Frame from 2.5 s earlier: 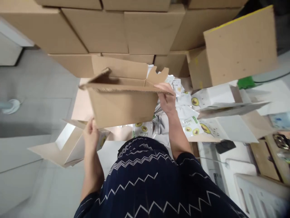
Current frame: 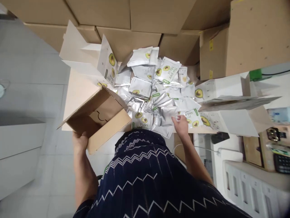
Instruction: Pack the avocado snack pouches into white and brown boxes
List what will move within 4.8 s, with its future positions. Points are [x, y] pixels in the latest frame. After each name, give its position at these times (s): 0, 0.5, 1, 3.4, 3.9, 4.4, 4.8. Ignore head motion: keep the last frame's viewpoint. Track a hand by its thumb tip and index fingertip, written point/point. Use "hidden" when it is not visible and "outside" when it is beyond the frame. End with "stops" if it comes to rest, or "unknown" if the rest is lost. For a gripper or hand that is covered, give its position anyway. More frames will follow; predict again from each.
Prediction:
brown cardboard box: [97, 116] [93, 110] [101, 109] [96, 109] [96, 109] [96, 109] [92, 119]
avocado snack pouch: [169, 116] [167, 111] [153, 120] [101, 116] hidden hidden hidden
avocado snack pouch: hidden hidden hidden [170, 127] [96, 101] [100, 90] [95, 107]
left hand: [88, 132]/[82, 128] [98, 132]/[87, 130] [98, 134]/[86, 132] [106, 123]/[106, 118] unknown
right hand: [172, 117]/[176, 116] [162, 120]/[170, 118] [160, 125]/[165, 128] [174, 125]/[182, 114] [95, 97]/[97, 87] [104, 89]/[104, 83] [99, 105]/[96, 97]

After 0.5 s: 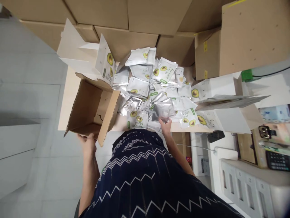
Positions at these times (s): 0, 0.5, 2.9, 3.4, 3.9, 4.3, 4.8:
brown cardboard box: [91, 109] [98, 108] [93, 108] [93, 108] [93, 108] [89, 118] [94, 108]
avocado snack pouch: [164, 110] [151, 119] [99, 114] hidden hidden hidden hidden
avocado snack pouch: hidden hidden [167, 125] [93, 99] [97, 89] [93, 105] [95, 119]
left hand: [96, 131]/[84, 129] [95, 133]/[83, 131] [103, 122]/[103, 117] unknown
right hand: [159, 119]/[167, 118] [158, 123]/[163, 127] [171, 122]/[179, 112] [92, 95]/[94, 85] [102, 87]/[102, 82] [97, 103]/[94, 96] [98, 123]/[94, 117]

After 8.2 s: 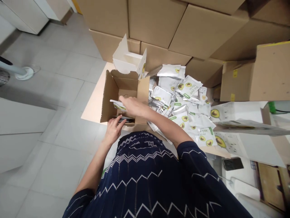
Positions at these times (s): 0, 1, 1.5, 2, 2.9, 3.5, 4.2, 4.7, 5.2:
avocado snack pouch: [119, 106] [125, 116] [124, 115] [124, 116] [125, 116] hidden hidden hidden hidden
avocado snack pouch: [180, 121] [179, 120] [179, 120] [177, 113] [125, 96] [120, 112] [124, 111] stops
avocado snack pouch: hidden hidden hidden hidden [181, 114] [181, 114] [181, 114] [183, 115] [128, 92]
left hand: [121, 125]/[126, 120] [124, 125]/[125, 120] [124, 125]/[125, 120] [124, 125]/[125, 120] [124, 125]/[125, 121] [126, 125]/[121, 113] stops
right hand: [124, 105]/[122, 104] [163, 105]/[161, 103] [179, 127]/[183, 128] [174, 121]/[177, 125] [139, 102]/[134, 98] [125, 114]/[126, 116] [182, 112]/[183, 102] [186, 113]/[185, 111] [135, 95]/[130, 94]

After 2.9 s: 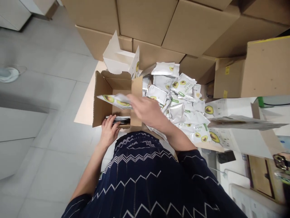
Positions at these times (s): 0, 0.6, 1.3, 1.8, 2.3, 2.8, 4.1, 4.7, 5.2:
avocado snack pouch: [116, 101] [114, 114] [118, 114] [119, 114] [119, 115] hidden hidden hidden hidden
avocado snack pouch: [177, 113] [177, 113] [177, 113] [178, 115] [119, 96] [117, 111] [121, 111] hidden hidden
avocado snack pouch: hidden hidden hidden hidden [176, 112] [176, 112] [175, 114] [134, 80] [114, 108]
left hand: [120, 127]/[120, 123] [121, 128]/[116, 115] [122, 127]/[117, 114] [122, 126]/[118, 114] [122, 127]/[118, 115] [123, 127]/[118, 115] [124, 127]/[119, 112] stops
right hand: [133, 104]/[127, 100] [120, 117]/[121, 117] [177, 111]/[178, 101] [181, 112]/[180, 110] [128, 97]/[123, 96] [120, 112]/[120, 112] [179, 108]/[178, 107] [152, 82]/[146, 81] [118, 107]/[117, 109]

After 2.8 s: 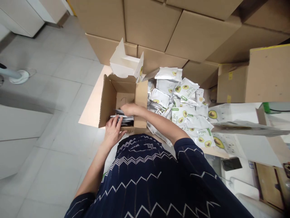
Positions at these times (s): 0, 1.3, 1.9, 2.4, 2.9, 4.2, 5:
avocado snack pouch: [179, 116] [178, 118] [142, 84] [119, 111] [120, 111] [122, 112] hidden
avocado snack pouch: [159, 98] [159, 98] [159, 98] [159, 98] [159, 98] [179, 85] [119, 106]
left hand: [126, 129]/[122, 117] [128, 129]/[123, 114] [127, 129]/[122, 114] [128, 129]/[121, 114] [128, 128]/[120, 111] [127, 127]/[122, 112] [127, 128]/[122, 112]
right hand: [124, 115]/[123, 114] [182, 112]/[182, 111] [158, 86]/[151, 85] [122, 109]/[121, 111] [123, 114]/[124, 117] [200, 84]/[192, 80] [125, 106]/[123, 105]

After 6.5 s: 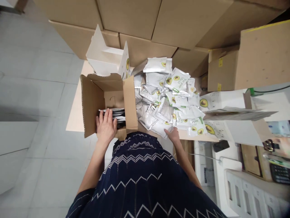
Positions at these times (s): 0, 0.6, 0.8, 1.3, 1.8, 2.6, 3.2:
avocado snack pouch: [161, 128] [161, 127] [165, 128] [126, 101] [104, 108] [106, 109] [109, 110]
right hand: [165, 129]/[174, 128] [165, 126]/[166, 127] [170, 122]/[170, 124] [154, 98]/[148, 92] [107, 104]/[107, 106] [111, 109]/[114, 111] [150, 74]/[152, 65]

